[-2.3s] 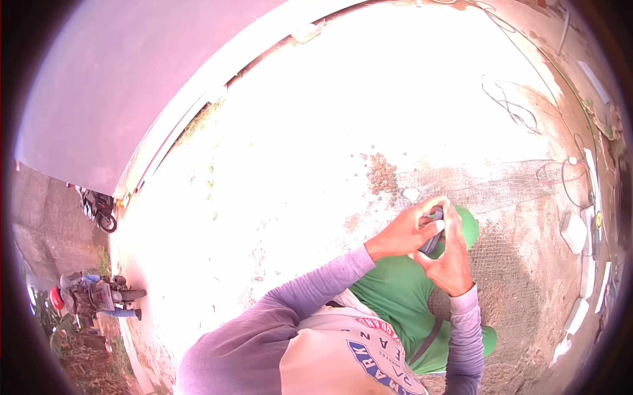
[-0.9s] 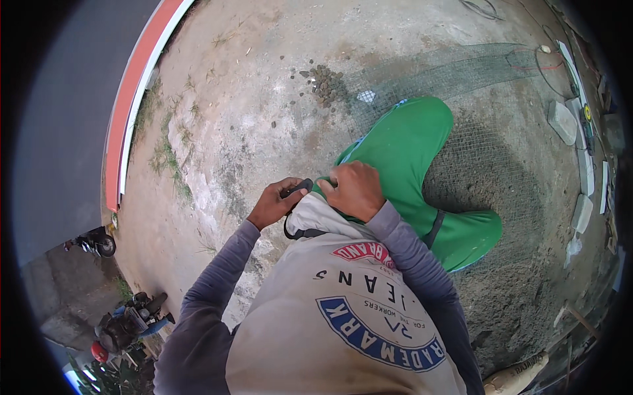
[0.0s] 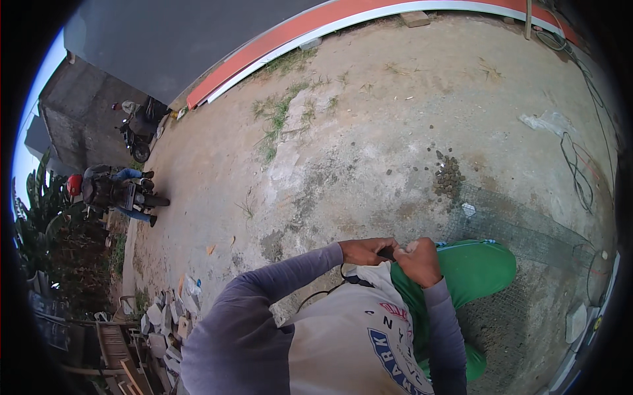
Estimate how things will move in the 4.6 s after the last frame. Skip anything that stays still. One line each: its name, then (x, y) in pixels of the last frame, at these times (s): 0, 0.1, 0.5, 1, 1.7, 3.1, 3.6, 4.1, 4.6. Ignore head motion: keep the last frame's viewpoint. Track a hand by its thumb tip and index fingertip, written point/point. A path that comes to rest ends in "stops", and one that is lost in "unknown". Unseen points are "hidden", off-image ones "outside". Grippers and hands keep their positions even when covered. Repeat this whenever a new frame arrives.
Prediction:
metal trowel with pale handle: hidden hidden hidden hidden hidden (373, 379) (365, 370) outside (374, 370)
left hand: (391, 265)/(399, 260) (385, 266)/(393, 258) (393, 266)/(401, 254) (383, 267)/(401, 253) (399, 263)/(407, 253) (528, 266)/(528, 258) (471, 345)/(475, 343) (436, 360)/(438, 362) (416, 355)/(417, 359)
right hand: (400, 249)/(408, 259) (398, 252)/(406, 259) (397, 254)/(405, 261) (400, 264)/(410, 263) (397, 255)/(402, 265) (364, 374)/(354, 379) (351, 369)/(344, 372) outside (364, 366)/(358, 363)

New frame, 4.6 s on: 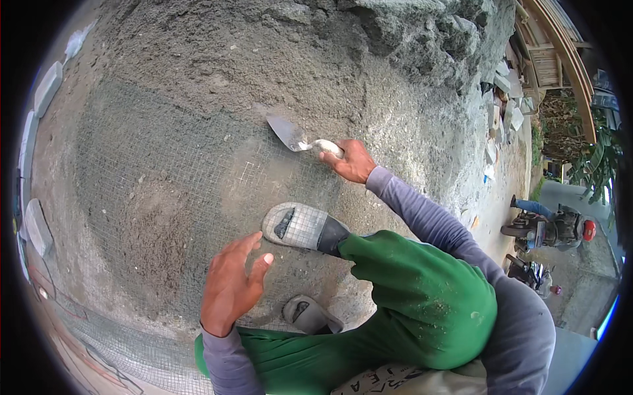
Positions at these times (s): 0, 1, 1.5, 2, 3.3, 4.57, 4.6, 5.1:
metal trowel with pale handle: (303, 144) (358, 133) (361, 124) (331, 109) (183, 201) (193, 176) (186, 171) (174, 220)
left hand: (269, 259)/(258, 235) (282, 252)/(275, 230) (284, 253)/(277, 231) (277, 256)/(268, 233) (294, 308)/(276, 285) (284, 333)/(276, 323) (284, 332)/(278, 324) (278, 333)/(260, 315)
right hand: (324, 158)/(330, 153) (371, 149)/(377, 149) (366, 142)/(377, 141) (341, 117)/(348, 118) (205, 213)/(194, 194) (205, 174)/(192, 162) (204, 168)/(191, 156) (188, 223)/(176, 204)

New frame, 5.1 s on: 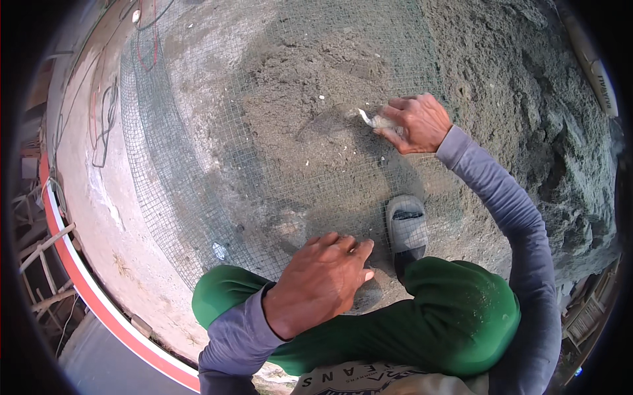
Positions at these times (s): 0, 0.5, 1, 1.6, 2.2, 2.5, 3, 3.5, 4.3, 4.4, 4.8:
metal trowel with pale handle: (360, 114) (426, 91) (490, 91) (458, 63) (531, 111) (507, 111) (488, 108) (425, 58) (480, 78) (489, 87) (419, 70)
left hand: (366, 278)/(369, 251) (378, 271)/(382, 239) (376, 258)/(377, 231) (381, 239)/(385, 214) (374, 229)/(376, 200) (371, 232)/(374, 203) (379, 236)/(379, 204) (379, 244)/(380, 213) (371, 247)/(370, 215) (373, 246)/(371, 212) (372, 252)/(368, 218)
right hand: (380, 131)/(382, 110) (432, 110)/(439, 109) (491, 94)/(489, 105) (458, 84)/(458, 87) (524, 123)/(529, 125) (503, 121)/(503, 127) (488, 109)/(481, 118) (425, 85)/(429, 85) (479, 77)/(475, 91) (490, 86)/(483, 95) (422, 80)/(426, 77)

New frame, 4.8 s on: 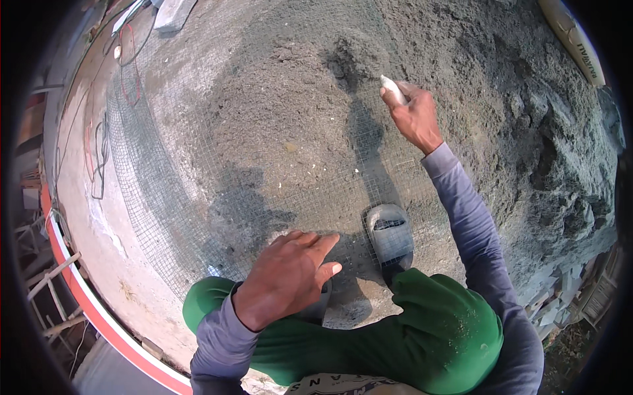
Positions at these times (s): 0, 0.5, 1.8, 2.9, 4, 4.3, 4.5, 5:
metal trowel with pale handle: (380, 78) (265, 129) (293, 57) (314, 149) (458, 193) stops
green wire mesh sheet: (262, 123) (262, 123) (262, 123) (262, 123) (262, 159) (266, 148) (254, 159) (241, 169)
left hand: (338, 269)/(333, 237) (324, 310)/(318, 275) (206, 265)/(195, 234) (146, 217)/(132, 218) (149, 209)/(153, 210) (140, 203)/(142, 197) (118, 213)/(120, 206) (102, 232)/(103, 224)
right hand: (383, 88)/(389, 83) (293, 125)/(304, 115) (319, 67)/(327, 57) (342, 147)/(352, 136) (429, 73)/(436, 81) (416, 56)/(427, 68) (450, 47)/(465, 66) (453, 32)/(464, 49)

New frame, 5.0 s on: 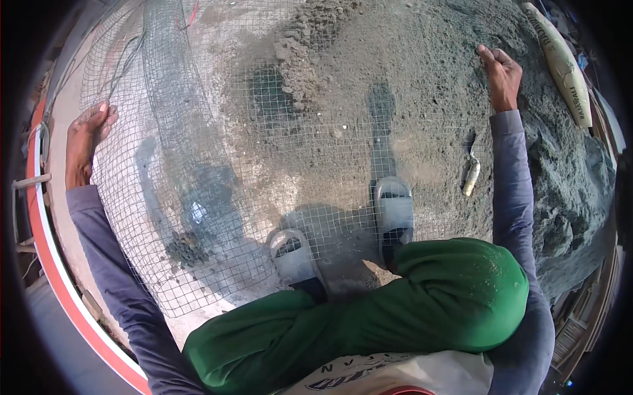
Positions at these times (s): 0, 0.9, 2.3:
green wire mesh sheet: (277, 104) (179, 122) (286, 103)
left hand: (106, 106)/(108, 105) (61, 275)/(59, 272) (164, 37)/(152, 38)
right hand: (480, 47)/(485, 62) (429, 76)/(419, 82) (464, 65)/(472, 78)

